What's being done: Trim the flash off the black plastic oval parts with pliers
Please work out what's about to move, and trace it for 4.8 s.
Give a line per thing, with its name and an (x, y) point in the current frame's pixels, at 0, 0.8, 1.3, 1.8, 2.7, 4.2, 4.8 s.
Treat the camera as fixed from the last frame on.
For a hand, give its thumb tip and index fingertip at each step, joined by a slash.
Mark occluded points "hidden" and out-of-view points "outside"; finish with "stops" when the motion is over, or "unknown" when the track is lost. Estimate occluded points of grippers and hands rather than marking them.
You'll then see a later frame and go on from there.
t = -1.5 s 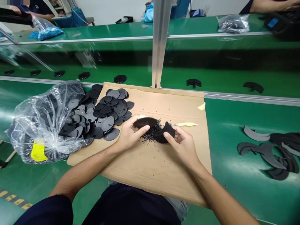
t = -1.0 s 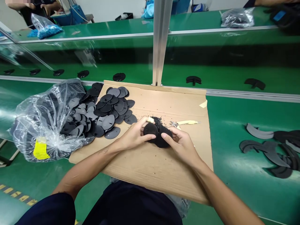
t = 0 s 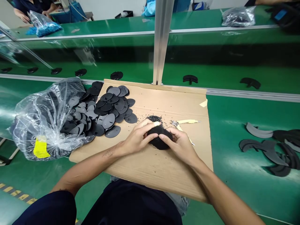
yellow-handled cutting pliers: (183, 123) (183, 123) (183, 123) (179, 127) (172, 134) (171, 133) (169, 145)
black plastic oval disc: (157, 135) (154, 135) (154, 137) (152, 131) (150, 131) (152, 130) (156, 134)
black plastic crescent part: (164, 139) (160, 137) (160, 139) (158, 133) (156, 131) (156, 131) (159, 135)
left hand: (158, 133)/(162, 123) (159, 138)/(162, 129) (158, 140)/(162, 131) (157, 134)/(160, 126) (155, 133)/(159, 129) (155, 132)/(156, 127) (148, 130)/(157, 130)
right hand: (159, 133)/(162, 138) (160, 137)/(155, 136) (161, 138)/(153, 135) (165, 134)/(166, 122) (165, 136)/(163, 128) (165, 133)/(165, 127) (165, 139)/(161, 135)

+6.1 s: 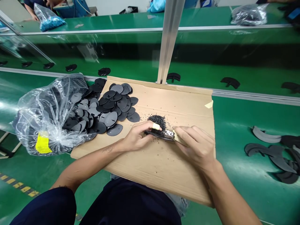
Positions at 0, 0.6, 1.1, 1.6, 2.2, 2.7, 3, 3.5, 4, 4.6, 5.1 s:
yellow-handled cutting pliers: (177, 136) (176, 136) (176, 137) (174, 135) (183, 119) (193, 124) stops
black plastic oval disc: (157, 133) (157, 133) (157, 134) (159, 134) (157, 129) (163, 142) (160, 106) (145, 69) (131, 72) stops
black plastic crescent part: (163, 137) (163, 137) (163, 138) (165, 138) (164, 131) (169, 145) (166, 107) (148, 69) (131, 69) stops
black plastic crescent part: (173, 76) (173, 76) (173, 76) (173, 76) (173, 76) (173, 76) (173, 76) (173, 76) (172, 98) (171, 121) (190, 134)
left hand: (155, 133)/(161, 130) (155, 132)/(161, 130) (157, 134)/(161, 130) (156, 132)/(163, 131) (158, 129)/(162, 124) (168, 133)/(166, 131) (149, 105)/(150, 104) (144, 72)/(144, 73) (165, 71)/(162, 69) (157, 116)/(160, 112) (129, 116)/(132, 118)
right hand: (175, 132)/(172, 130) (177, 130)/(173, 131) (173, 135)/(169, 132) (172, 131)/(170, 127) (172, 131)/(174, 120) (174, 134)/(169, 136) (176, 131)/(172, 131) (178, 133)/(176, 136) (179, 130)/(177, 133) (172, 133)/(175, 118) (175, 126)/(171, 119)

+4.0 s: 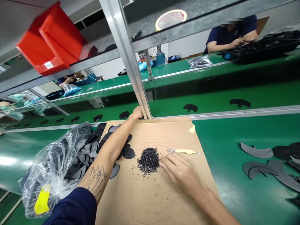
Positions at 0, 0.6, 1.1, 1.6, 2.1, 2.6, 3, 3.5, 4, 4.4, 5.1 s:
black plastic crescent part: (150, 126) (148, 148) (165, 153) (162, 160) (161, 161) (160, 162) (160, 163) (161, 163) (158, 167) (156, 172) (153, 174)
black plastic oval disc: (129, 154) (128, 152) (128, 151) (152, 160) (149, 155) (150, 160) (151, 161) (151, 162) (144, 166) (147, 171) (147, 174)
left hand: (148, 109)/(146, 107) (143, 149)/(145, 144) (121, 153)/(124, 154) (149, 168)/(149, 167) (145, 158)/(146, 153) (146, 159)/(145, 155) (147, 161)/(145, 158) (147, 161)/(147, 155) (148, 168)/(150, 161) (148, 174)/(151, 164) (149, 176)/(150, 167)
right hand: (162, 159)/(162, 163) (155, 164)/(153, 149) (157, 156)/(155, 150) (152, 161)/(151, 156) (153, 162)/(151, 155) (151, 163)/(152, 157) (150, 164)/(153, 160) (150, 163)/(155, 163) (150, 168)/(150, 169) (153, 172)/(145, 168) (153, 172)/(144, 171)

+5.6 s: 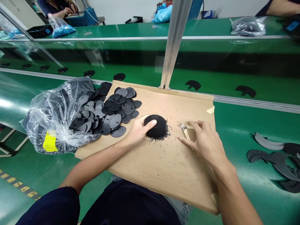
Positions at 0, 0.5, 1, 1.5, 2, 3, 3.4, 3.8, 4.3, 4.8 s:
yellow-handled cutting pliers: (187, 129) (185, 134) (181, 138) (180, 139) (177, 138) (179, 135) (174, 150) (183, 140) (181, 141) (180, 141)
black plastic crescent part: (159, 127) (162, 132) (164, 134) (164, 136) (163, 137) (162, 132) (165, 139) (167, 140) stops
black plastic oval disc: (153, 126) (156, 130) (156, 132) (156, 134) (157, 136) (156, 131) (162, 137) stops
left hand: (158, 119)/(158, 120) (164, 130)/(163, 125) (165, 136)/(167, 130) (164, 138)/(167, 132) (162, 139)/(168, 134) (159, 132)/(161, 128) (157, 135)/(166, 134) (158, 133)/(166, 133) stops
right hand: (179, 133)/(185, 122) (181, 131)/(177, 125) (175, 139)/(173, 132) (174, 139)/(173, 135) (173, 137)/(172, 131) (172, 136)/(173, 129) (171, 145)/(168, 141) (179, 135)/(177, 133) stops

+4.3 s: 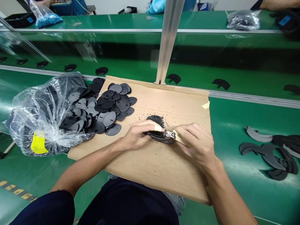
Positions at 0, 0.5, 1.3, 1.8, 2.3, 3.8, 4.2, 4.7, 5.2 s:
yellow-handled cutting pliers: (178, 137) (177, 137) (176, 138) (177, 128) (188, 124) stops
black plastic crescent part: (164, 139) (163, 139) (164, 137) (165, 130) (170, 128) (132, 69) stops
black plastic oval disc: (157, 135) (156, 135) (157, 134) (158, 128) (162, 127) (131, 71) stops
black plastic crescent part: (174, 78) (174, 78) (174, 78) (174, 78) (174, 78) hidden (158, 96) (176, 130) (181, 130)
black plastic oval disc: hidden hidden hidden hidden hidden hidden hidden (128, 87) (133, 83)
left hand: (156, 132)/(164, 132) (156, 132)/(164, 131) (158, 135)/(164, 131) (158, 130)/(163, 124) (166, 132)/(164, 122) (163, 73)/(160, 71) (151, 96)/(147, 97) (133, 91)/(131, 87) (133, 80)/(133, 83)
right hand: (174, 133)/(172, 130) (174, 132)/(171, 130) (175, 132)/(172, 131) (174, 128)/(173, 123) (165, 131)/(165, 124) (173, 132)/(173, 136) (173, 130)/(172, 118) (173, 130)/(167, 124) (175, 127)/(171, 123)

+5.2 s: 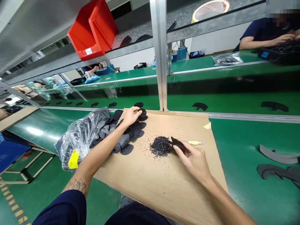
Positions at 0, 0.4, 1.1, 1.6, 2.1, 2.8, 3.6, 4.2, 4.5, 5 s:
black plastic crescent part: (178, 145) (171, 151) (167, 154) (171, 150) (171, 150) (169, 150) (164, 154) (164, 155) (164, 155) (163, 148)
black plastic oval disc: (141, 112) (163, 141) (159, 154) (163, 150) (163, 149) (162, 151) (160, 155) (161, 156) (160, 158) (158, 149)
left hand: (141, 111)/(141, 113) (159, 140)/(159, 138) (159, 144)/(162, 149) (160, 143)/(162, 139) (163, 148)/(163, 145) (166, 151)/(165, 150) (165, 159)/(167, 149) (164, 158)/(166, 149) (164, 159)/(166, 150) (162, 151)/(165, 143)
right hand: (175, 144)/(172, 142) (170, 146)/(168, 145) (164, 149)/(165, 154) (166, 149)/(167, 147) (165, 149)/(169, 151) (165, 151)/(169, 156) (169, 157)/(161, 153) (169, 158)/(160, 152) (169, 158)/(160, 153) (170, 153)/(169, 143)

